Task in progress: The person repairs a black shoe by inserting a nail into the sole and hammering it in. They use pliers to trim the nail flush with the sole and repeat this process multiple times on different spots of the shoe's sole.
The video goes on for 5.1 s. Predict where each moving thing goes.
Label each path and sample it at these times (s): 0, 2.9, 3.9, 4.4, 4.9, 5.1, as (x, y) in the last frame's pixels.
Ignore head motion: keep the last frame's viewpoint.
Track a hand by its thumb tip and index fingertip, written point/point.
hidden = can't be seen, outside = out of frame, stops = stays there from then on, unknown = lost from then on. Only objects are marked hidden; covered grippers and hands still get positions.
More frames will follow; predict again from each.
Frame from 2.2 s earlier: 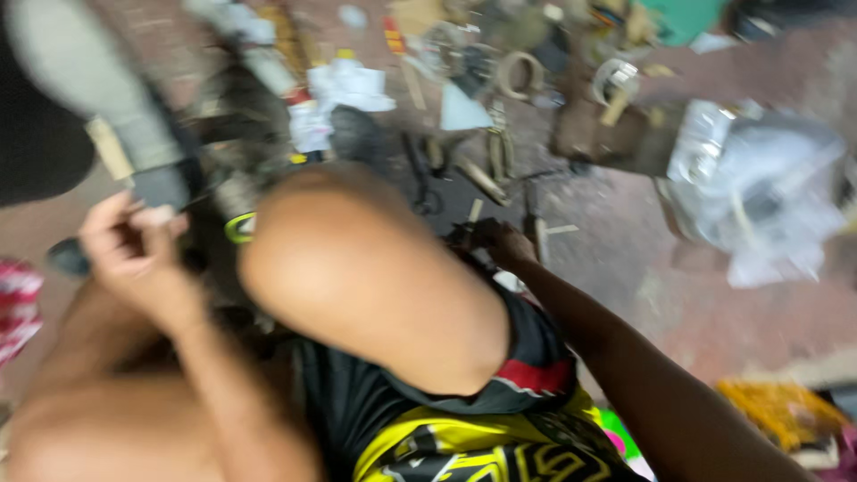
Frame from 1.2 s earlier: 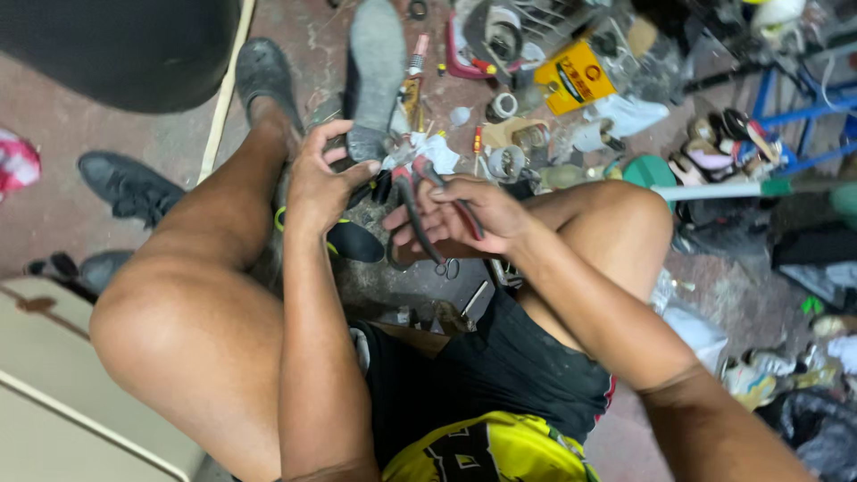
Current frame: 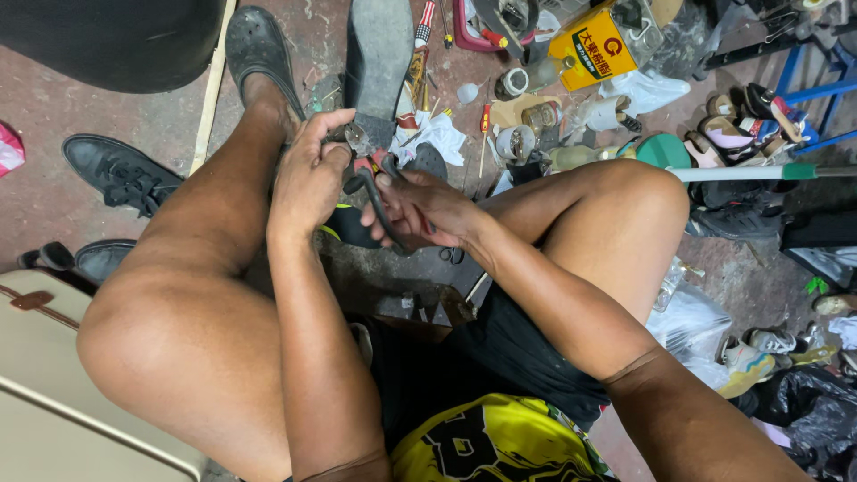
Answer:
red and black handled pliers: (379, 185) (618, 260) stops
cobbler's hammer with wooden handle: hidden (475, 318) (660, 259) (447, 176) stops
right hand: (381, 175)/(360, 178) (501, 304)/(505, 308) (608, 255)/(605, 236) (439, 231)/(454, 209) (429, 228)/(444, 207) (426, 226)/(443, 212)

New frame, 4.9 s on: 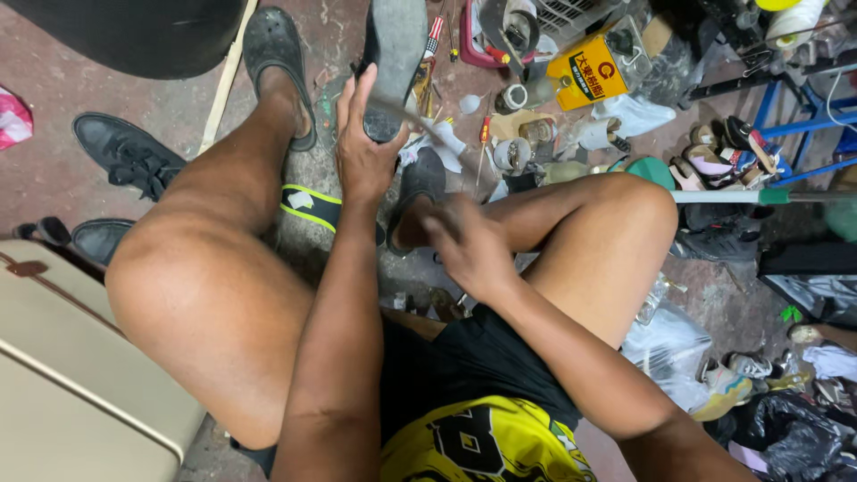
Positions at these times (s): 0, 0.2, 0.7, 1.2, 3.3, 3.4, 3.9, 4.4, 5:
cobbler's hammer with wooden handle: (449, 167) (453, 170) (674, 168) hidden hidden hidden hidden hidden hidden
left hand: (418, 121)/(369, 55) (412, 124)/(367, 53) (385, 118)/(348, 66) (347, 124)/(344, 68) (22, 208)/(81, 198) (28, 208)/(91, 201) (47, 192)/(157, 202) (61, 232)/(120, 226) (414, 193)/(404, 171)
right hand: (431, 220)/(446, 202) (428, 219)/(444, 208) (595, 225)/(586, 217) (565, 255)/(561, 248) (499, 171)/(505, 175) (501, 171)/(506, 174) (502, 168)/(511, 172) (508, 172)/(512, 170) (637, 129)/(638, 131)

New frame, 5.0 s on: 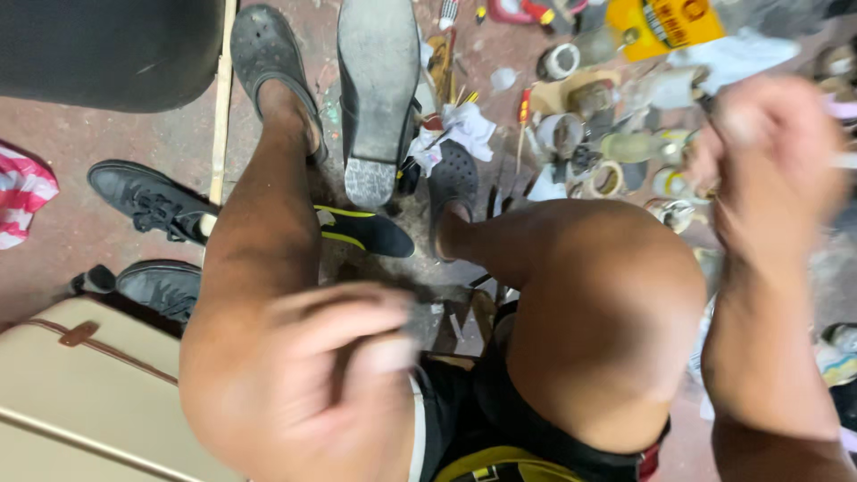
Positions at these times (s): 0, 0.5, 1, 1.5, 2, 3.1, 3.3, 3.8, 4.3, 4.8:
small nail: hidden (522, 383) (481, 335) (434, 246) (395, 175) (384, 181) (370, 182) (362, 177) (356, 175) (355, 175)
left hand: (403, 324)/(384, 307) (507, 386)/(508, 382) (468, 341)/(478, 334) (353, 167)/(339, 145) (362, 205)/(349, 181) (362, 206)/(350, 185) (363, 202)/(354, 181) (367, 198)/(355, 177) (361, 199)/(347, 176) (361, 198)/(345, 176)
right hand: (736, 118)/(737, 122) (542, 377)/(542, 373) (499, 338)/(490, 322) (442, 158)/(443, 143) (408, 169)/(404, 161) (391, 183)/(389, 176) (381, 190)/(376, 177) (373, 180)/(373, 169) (369, 182)/(367, 169) (363, 180)/(364, 168)

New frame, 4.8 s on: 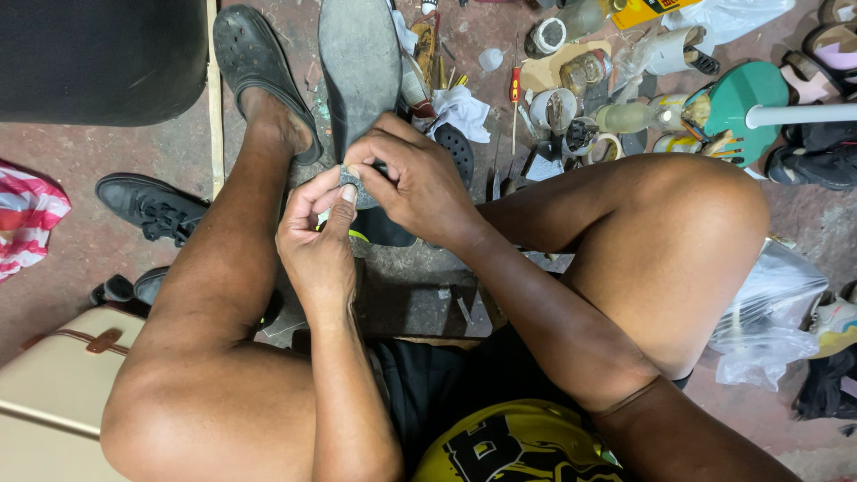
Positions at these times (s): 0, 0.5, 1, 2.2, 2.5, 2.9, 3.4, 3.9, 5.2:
left hand: (355, 191)/(338, 170) (356, 191)/(340, 169) (360, 181)/(349, 162) (357, 178)/(344, 159) (357, 177)/(344, 158) (356, 178)/(342, 157) (351, 164)/(343, 155) (354, 153)/(346, 152) unknown
right hand: (354, 173)/(353, 160) (349, 175)/(352, 165) (354, 158)/(352, 153) (353, 156)/(355, 152) (354, 156)/(356, 151) (353, 161)/(345, 151) (362, 164)/(348, 148) (373, 177)/(357, 159) (537, 276)/(540, 277)

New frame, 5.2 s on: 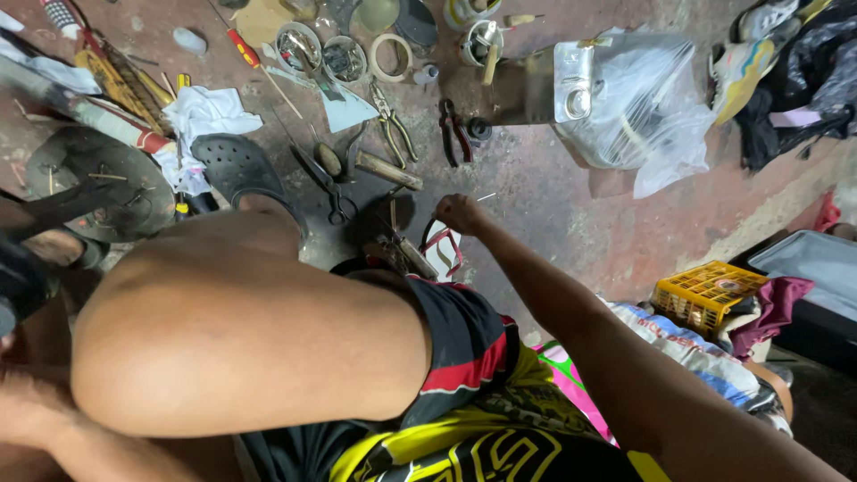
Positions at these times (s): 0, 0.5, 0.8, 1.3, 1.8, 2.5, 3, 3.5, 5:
cobbler's hammer with wooden handle: (395, 241) (395, 241) (368, 227) (389, 207) (451, 148) outside outside outside outside
right hand: (413, 211)/(421, 208) (367, 237)/(386, 214) (373, 236)/(382, 219) (427, 187)/(438, 185) (436, 183)/(446, 127) (155, 320)/(95, 271) (202, 286)/(185, 244) (184, 239)/(153, 192) (214, 303)/(155, 265)

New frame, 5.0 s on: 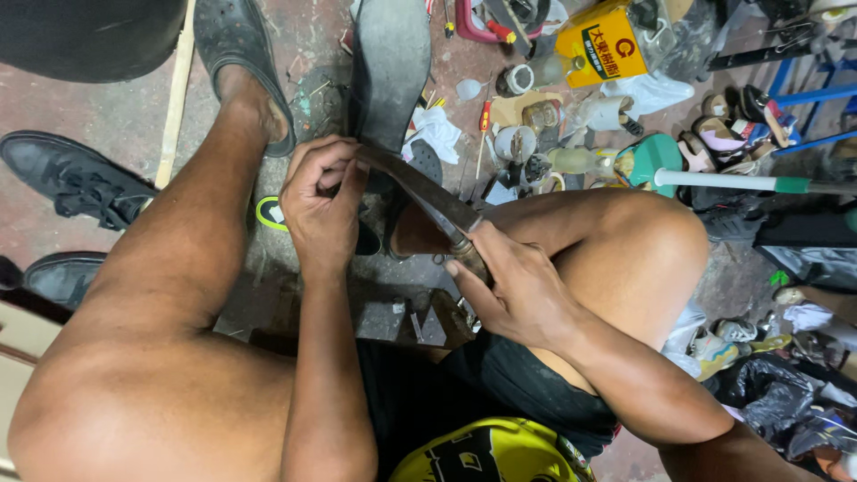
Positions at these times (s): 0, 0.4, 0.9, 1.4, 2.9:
cobbler's hammer with wooden handle: (445, 221) (460, 214) (436, 221) (451, 212) (459, 214)
left hand: (359, 163)/(355, 149) (363, 163)/(353, 145) (372, 169)/(343, 133) (376, 163)/(345, 126) (377, 158)/(346, 124)

